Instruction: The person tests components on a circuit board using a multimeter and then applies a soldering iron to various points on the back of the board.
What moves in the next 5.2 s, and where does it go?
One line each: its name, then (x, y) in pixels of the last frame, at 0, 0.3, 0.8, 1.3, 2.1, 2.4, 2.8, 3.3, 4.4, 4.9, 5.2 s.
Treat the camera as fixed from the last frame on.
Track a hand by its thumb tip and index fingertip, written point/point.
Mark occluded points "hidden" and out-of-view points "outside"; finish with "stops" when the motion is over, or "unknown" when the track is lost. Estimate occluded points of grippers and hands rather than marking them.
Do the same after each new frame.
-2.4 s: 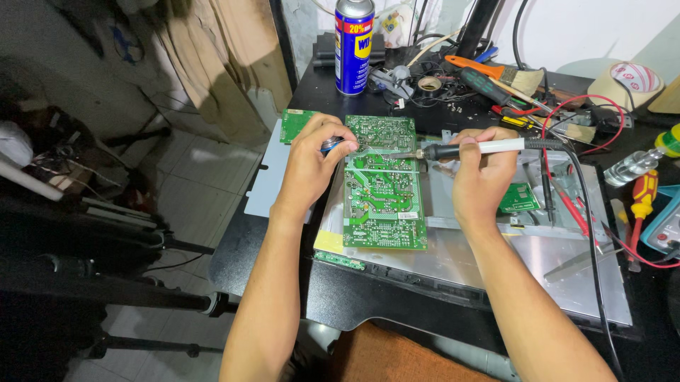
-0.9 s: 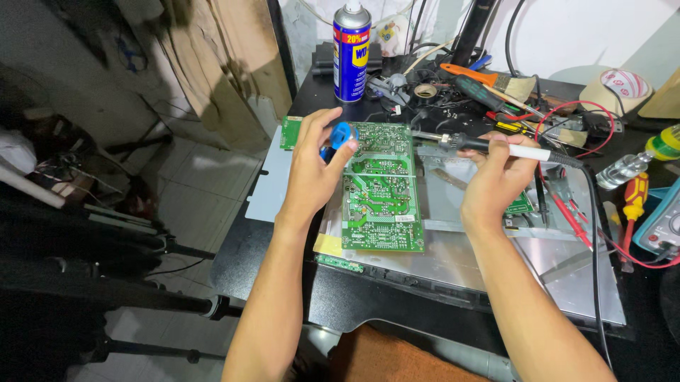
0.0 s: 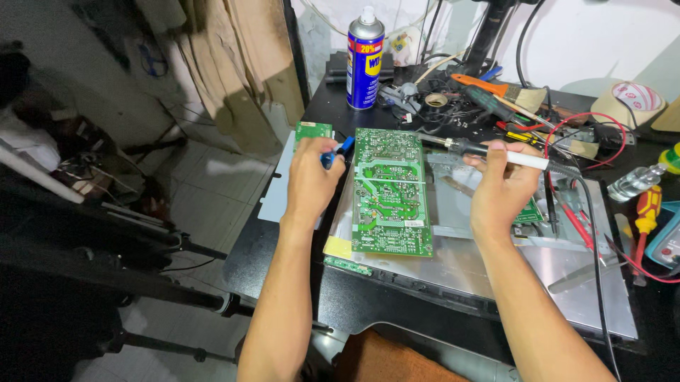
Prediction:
large green circuit board: (390, 192) (390, 192) (391, 193) (393, 190) (394, 181) (401, 178) stops
blue solder wire spool: (328, 160) (343, 176) hidden hidden (324, 173) stops
left hand: (335, 154)/(328, 140) (355, 182)/(352, 158) (355, 147)/(347, 143) (372, 162)/(373, 162) (366, 147)/(373, 151) (375, 148)/(383, 146) (370, 144)/(382, 137) (387, 154)/(389, 139) (385, 159)/(390, 136) stops
right hand: (498, 144)/(507, 147) (498, 144)/(508, 147) (498, 143)/(504, 146) (500, 141)/(503, 145) (518, 142)/(522, 144) (514, 143)/(520, 145) (511, 142)/(520, 146) (513, 142)/(523, 145) (497, 153)/(511, 151) stops

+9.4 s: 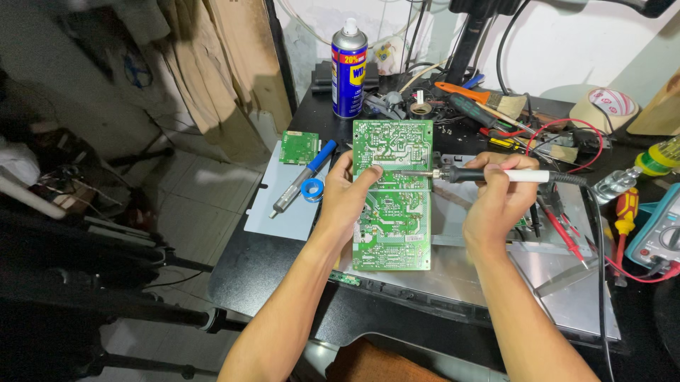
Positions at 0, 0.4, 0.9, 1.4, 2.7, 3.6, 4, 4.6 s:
black and white soldering iron: (473, 175) (475, 175) (475, 176) (474, 176) (478, 173) (477, 169) (463, 161) (451, 162)
left hand: (379, 169)/(376, 153) (380, 168)/(376, 153) (380, 167)/(377, 152) (380, 166)/(378, 152) (376, 170)/(375, 156) (369, 171)/(360, 154) (326, 162)/(328, 154) (326, 176)/(327, 168)
right hand: (493, 167)/(505, 166) (494, 167)/(508, 166) (492, 168)/(507, 167) (493, 169)/(508, 168) (499, 167)/(511, 167) (493, 161)/(503, 162) (478, 155)/(483, 158) (466, 157)/(467, 156)

